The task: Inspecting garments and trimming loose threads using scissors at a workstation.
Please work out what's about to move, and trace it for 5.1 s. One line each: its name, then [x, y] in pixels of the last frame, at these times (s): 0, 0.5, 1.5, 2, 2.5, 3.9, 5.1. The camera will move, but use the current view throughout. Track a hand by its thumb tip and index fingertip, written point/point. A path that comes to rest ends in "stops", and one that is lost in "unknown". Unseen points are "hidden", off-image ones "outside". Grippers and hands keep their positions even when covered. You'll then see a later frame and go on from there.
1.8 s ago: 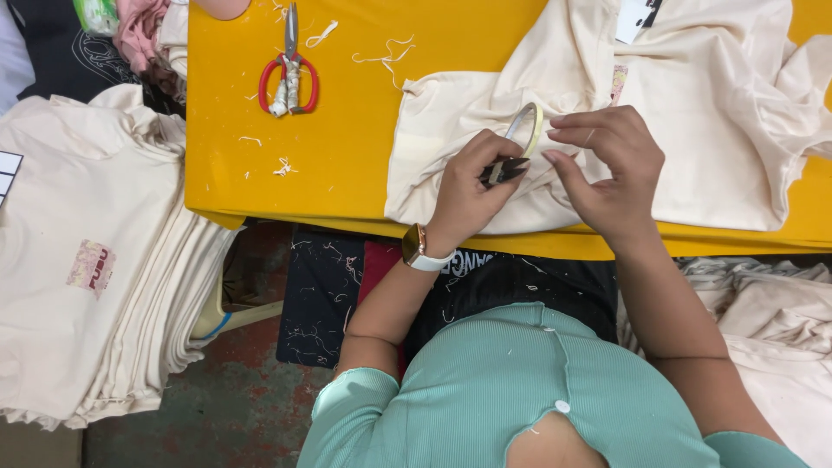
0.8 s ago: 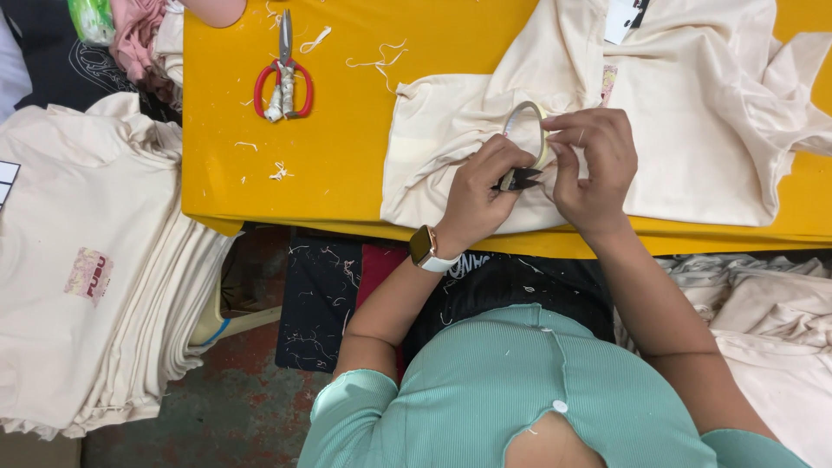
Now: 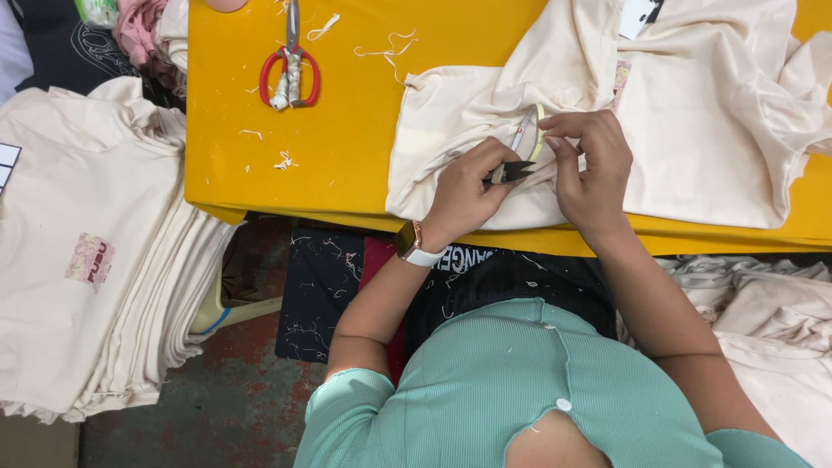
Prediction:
roll of masking tape: [529, 135] [516, 145] [316, 68] [329, 98] stops
black thread snips: [507, 172] [505, 142] [340, 103] [512, 156] [493, 136] [506, 161] [293, 71]
cream FUBU T-shirt: [616, 101] [616, 101] [616, 101] [608, 103] [607, 101] [604, 115] [554, 97]
left hand: [517, 176]/[519, 167] [510, 151]/[500, 130] [344, 118]/[342, 102] [513, 172]/[507, 153] [499, 151]/[492, 138] [519, 187]/[504, 155] [290, 86]/[279, 74]
right hand: [551, 131]/[547, 136] [537, 134]/[534, 139] [555, 162]/[554, 164] [563, 152]/[559, 151] [564, 151]/[570, 157] [543, 171]/[537, 162] outside

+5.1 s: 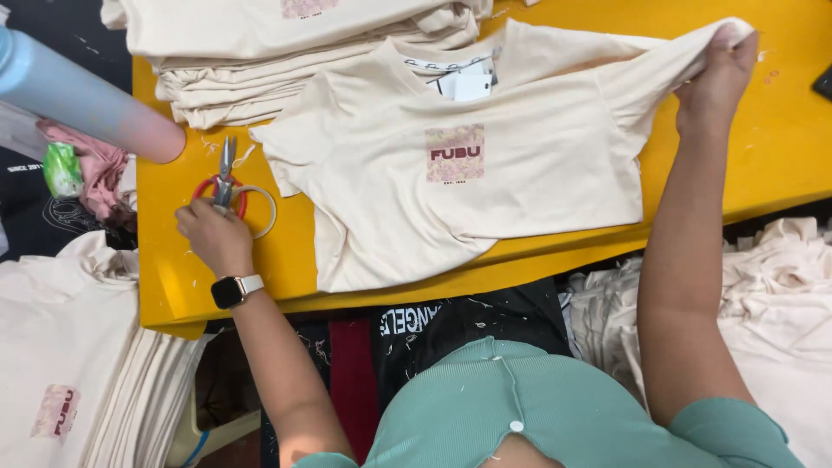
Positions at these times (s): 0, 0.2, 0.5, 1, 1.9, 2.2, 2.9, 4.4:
black thread snips: [222, 195] [215, 220] stops
cream FUBU T-shirt: [455, 162] [455, 163] [455, 161] [463, 168] [462, 163] [445, 159] [443, 153] [437, 171]
left hand: [223, 207]/[211, 200] [327, 138]/[302, 117] [568, 100]/[560, 73] [593, 147]/[561, 85] [513, 86]/[520, 86] [398, 100]/[429, 111] [429, 175]/[437, 145] [396, 197]/[402, 160]
right hand: [701, 37]/[708, 44] [658, 61]/[660, 67] [679, 64]/[706, 45] [691, 71]/[702, 71] [621, 75]/[633, 45] [565, 82]/[545, 63] [449, 187]/[458, 163] [621, 181]/[581, 167]

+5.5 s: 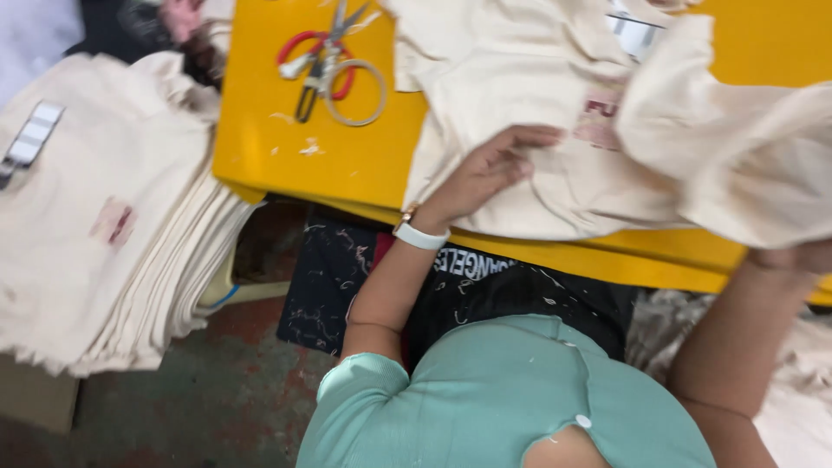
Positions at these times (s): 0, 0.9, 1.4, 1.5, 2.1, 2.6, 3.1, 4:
red-handled scissors: [328, 47] [337, 29] [273, 1] outside [601, 195] [638, 199] stops
cream FUBU T-shirt: [591, 127] [599, 104] [607, 107] [605, 108] [610, 114] stops
left hand: [512, 154]/[534, 127] [344, 54]/[320, 37] [257, 33]/[248, 17] [252, 28]/[238, 8] [577, 233]/[592, 186] [607, 231]/[628, 193] [597, 230]/[620, 194] [603, 228]/[621, 198]
right hand: outside/[800, 117] [676, 156]/[708, 135] [661, 167]/[743, 110] [669, 168]/[735, 117] [689, 184]/[759, 145] [681, 190]/[766, 149] [681, 185]/[763, 146] [664, 191]/[748, 145]

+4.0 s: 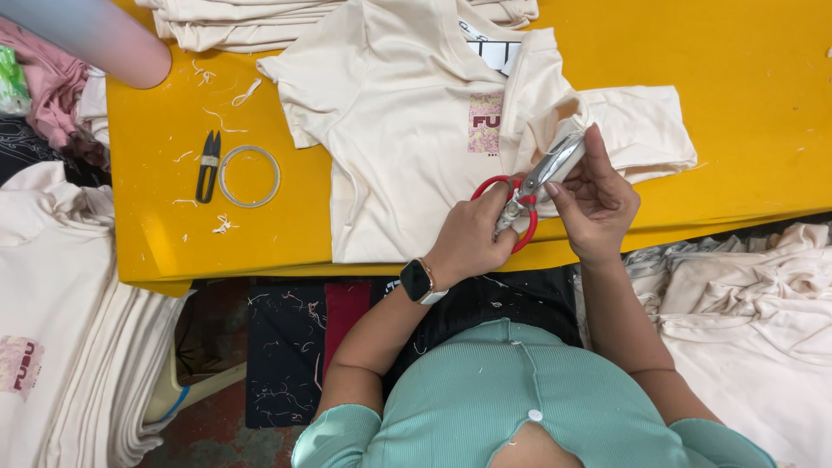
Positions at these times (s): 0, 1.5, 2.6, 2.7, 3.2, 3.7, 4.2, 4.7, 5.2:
red-handled scissors: [525, 194] [492, 175] [485, 159] [488, 158] [507, 203] [511, 202] stops
left hand: [508, 230]/[515, 199] [504, 213]/[504, 181] [510, 177]/[497, 151] [506, 193]/[497, 156] [490, 237]/[492, 206] [490, 239]/[496, 207] [496, 237]/[504, 203] [495, 239]/[502, 210] [498, 241]/[506, 212]
right hand: [546, 184]/[592, 133] [552, 168]/[591, 121] [529, 178]/[567, 130] [535, 175]/[571, 130] [549, 176]/[593, 129] [549, 176]/[592, 131] [543, 182]/[580, 135] [558, 169]/[588, 130] [560, 170]/[585, 135]

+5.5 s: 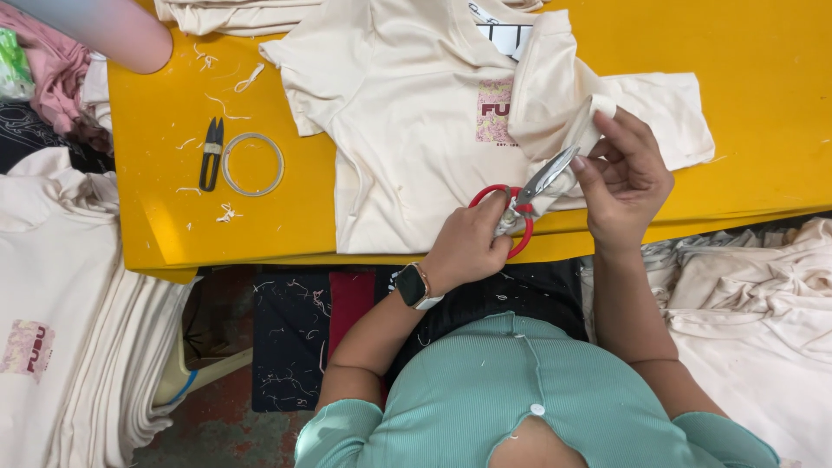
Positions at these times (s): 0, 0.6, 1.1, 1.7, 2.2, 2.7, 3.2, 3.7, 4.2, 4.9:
red-handled scissors: [521, 202] [489, 194] [524, 196] [496, 141] [500, 173] [508, 201] [509, 203] [527, 189] [527, 190] [534, 188]
left hand: [502, 238]/[509, 210] [488, 234]/[496, 205] [499, 231]/[509, 210] [519, 170]/[511, 136] [492, 203]/[485, 162] [489, 234]/[497, 204] [489, 233]/[492, 213] [507, 226]/[514, 195] [507, 231]/[519, 202] [512, 229]/[521, 204]
right hand: [577, 154]/[605, 120] [613, 149]/[648, 76] [592, 143]/[663, 73] [552, 146]/[603, 95] [565, 150]/[612, 95] [568, 156]/[633, 94] [582, 152]/[643, 89] [569, 157]/[628, 93] [570, 159]/[628, 99] [579, 158]/[624, 110]

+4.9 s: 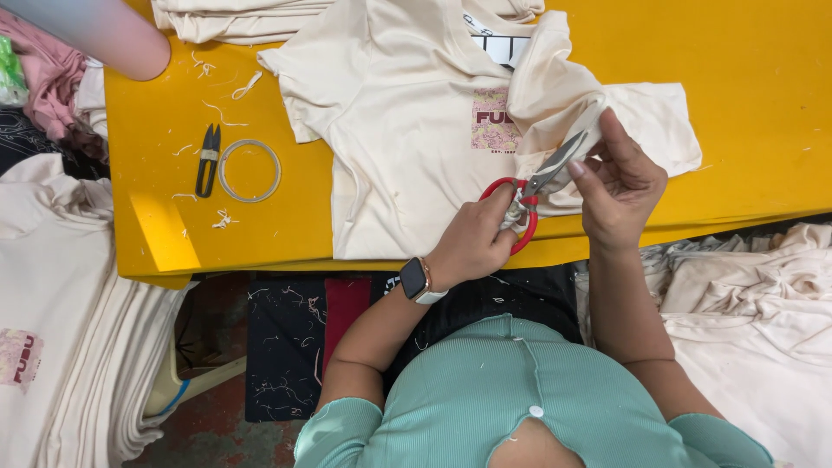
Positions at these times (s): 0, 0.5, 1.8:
left hand: [506, 234]/[515, 210] [512, 229]/[520, 200] [519, 227]/[525, 194]

